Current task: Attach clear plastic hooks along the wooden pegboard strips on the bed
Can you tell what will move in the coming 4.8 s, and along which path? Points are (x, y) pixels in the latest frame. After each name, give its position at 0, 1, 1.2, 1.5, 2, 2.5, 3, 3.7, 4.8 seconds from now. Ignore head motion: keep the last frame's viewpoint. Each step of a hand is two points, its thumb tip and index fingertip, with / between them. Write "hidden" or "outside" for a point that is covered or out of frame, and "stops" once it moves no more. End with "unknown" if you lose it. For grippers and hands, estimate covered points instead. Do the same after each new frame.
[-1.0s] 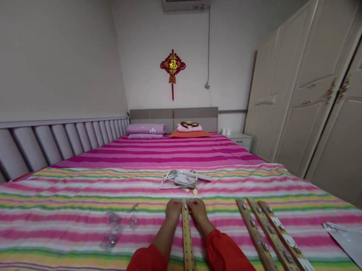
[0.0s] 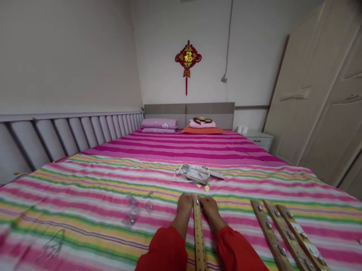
clear plastic adhesive hook: (149, 207) hidden hidden hidden (160, 224) outside outside (200, 255) (198, 216)
right hand: (198, 196)/(202, 203) (205, 217)/(207, 223) (205, 219)/(207, 223) (205, 220)/(207, 223) (200, 237)/(201, 249) outside outside (203, 244)/(207, 253) (202, 212)/(207, 219)

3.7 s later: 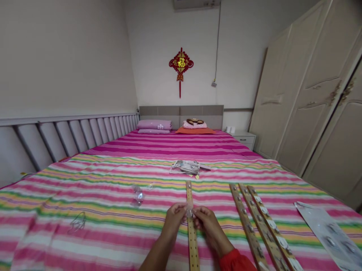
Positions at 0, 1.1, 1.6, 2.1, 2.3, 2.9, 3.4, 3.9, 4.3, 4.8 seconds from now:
clear plastic adhesive hook: (190, 214) (189, 196) stops
clear plastic adhesive hook: (150, 186) (150, 186) (150, 186) (150, 186) (150, 186) (151, 186) (157, 198) (177, 231) (186, 243) (188, 248)
left hand: (190, 207)/(187, 207) (188, 193)/(186, 195) (189, 194)/(186, 196) unknown
right hand: (192, 208)/(195, 215) (193, 193)/(196, 198) (192, 193)/(195, 198) (193, 191)/(196, 200) (196, 193)/(197, 203) (197, 193)/(197, 203) (196, 198)/(198, 204) (183, 238)/(185, 243) (186, 245)/(186, 250) (194, 240)/(197, 249)

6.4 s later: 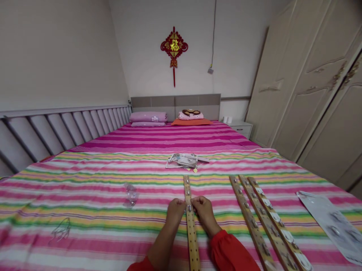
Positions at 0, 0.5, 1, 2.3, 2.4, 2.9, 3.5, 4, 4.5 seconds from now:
clear plastic adhesive hook: (131, 202) (131, 202) (131, 202) (131, 202) (131, 207) (130, 204) (138, 210) (173, 239) (183, 263)
left hand: (185, 204)/(184, 206) (188, 204)/(187, 202) (188, 206)/(188, 199) (132, 208)/(131, 207) (134, 205)/(130, 205) (128, 201)/(127, 208) (138, 208)/(138, 214) (170, 236)/(168, 239) (179, 255)/(180, 259)
right hand: (191, 199)/(193, 203) (191, 198)/(194, 203) (193, 198)/(195, 206) (197, 231)/(194, 225) (197, 231)/(194, 226) (198, 231)/(194, 226) (198, 231)/(195, 228) (201, 238)/(198, 231) outside/(189, 263)

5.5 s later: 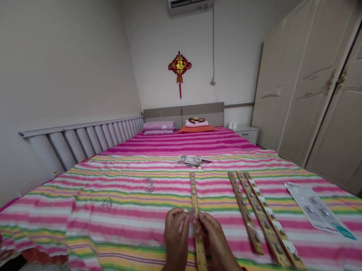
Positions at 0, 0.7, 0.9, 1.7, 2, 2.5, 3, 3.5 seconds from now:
clear plastic adhesive hook: (191, 215) (191, 222) (191, 223) (195, 224) (197, 221) (196, 205) stops
left hand: (187, 218)/(189, 215) (187, 229)/(193, 222) (189, 230)/(194, 226) (193, 216)/(193, 217) (195, 213)/(193, 216) (192, 201)/(192, 201) stops
right hand: (198, 213)/(196, 220) (194, 228)/(198, 229) (194, 227)/(197, 227) (200, 216)/(201, 222) (197, 208)/(199, 213) (197, 195)/(199, 200) stops

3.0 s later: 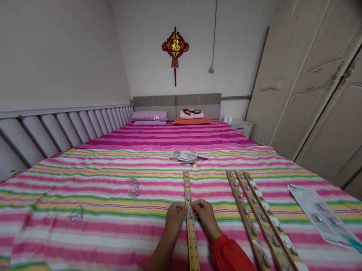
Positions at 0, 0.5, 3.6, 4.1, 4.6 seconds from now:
clear plastic adhesive hook: (135, 187) (135, 187) (170, 230) outside outside
left hand: (185, 207)/(184, 209) (186, 208)/(185, 209) (167, 231)/(168, 228) outside outside
right hand: (191, 202)/(193, 207) (191, 203)/(195, 206) (197, 266)/outside (210, 264)/outside outside

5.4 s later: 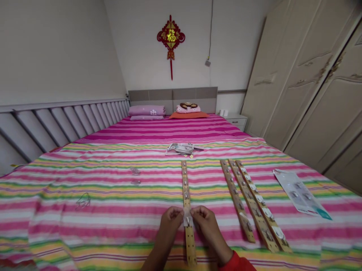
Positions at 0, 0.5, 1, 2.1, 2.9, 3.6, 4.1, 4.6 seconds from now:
clear plastic adhesive hook: (188, 219) (188, 211) stops
clear plastic adhesive hook: (136, 182) (136, 182) (136, 182) (136, 182) (137, 181) (144, 194) (171, 220) (203, 251)
left hand: (186, 211)/(182, 213) (185, 204)/(183, 206) (184, 205)/(183, 206) (184, 202)/(180, 205) (138, 183)/(141, 179) (145, 190)/(143, 190) (173, 215)/(171, 210) (201, 259)/(207, 258)
right hand: (190, 209)/(193, 215) (191, 204)/(193, 208) (191, 203)/(193, 209) (190, 201)/(196, 208) (192, 200)/(197, 209) (193, 201)/(197, 208) (199, 212)/(199, 216) (203, 231)/(201, 250)

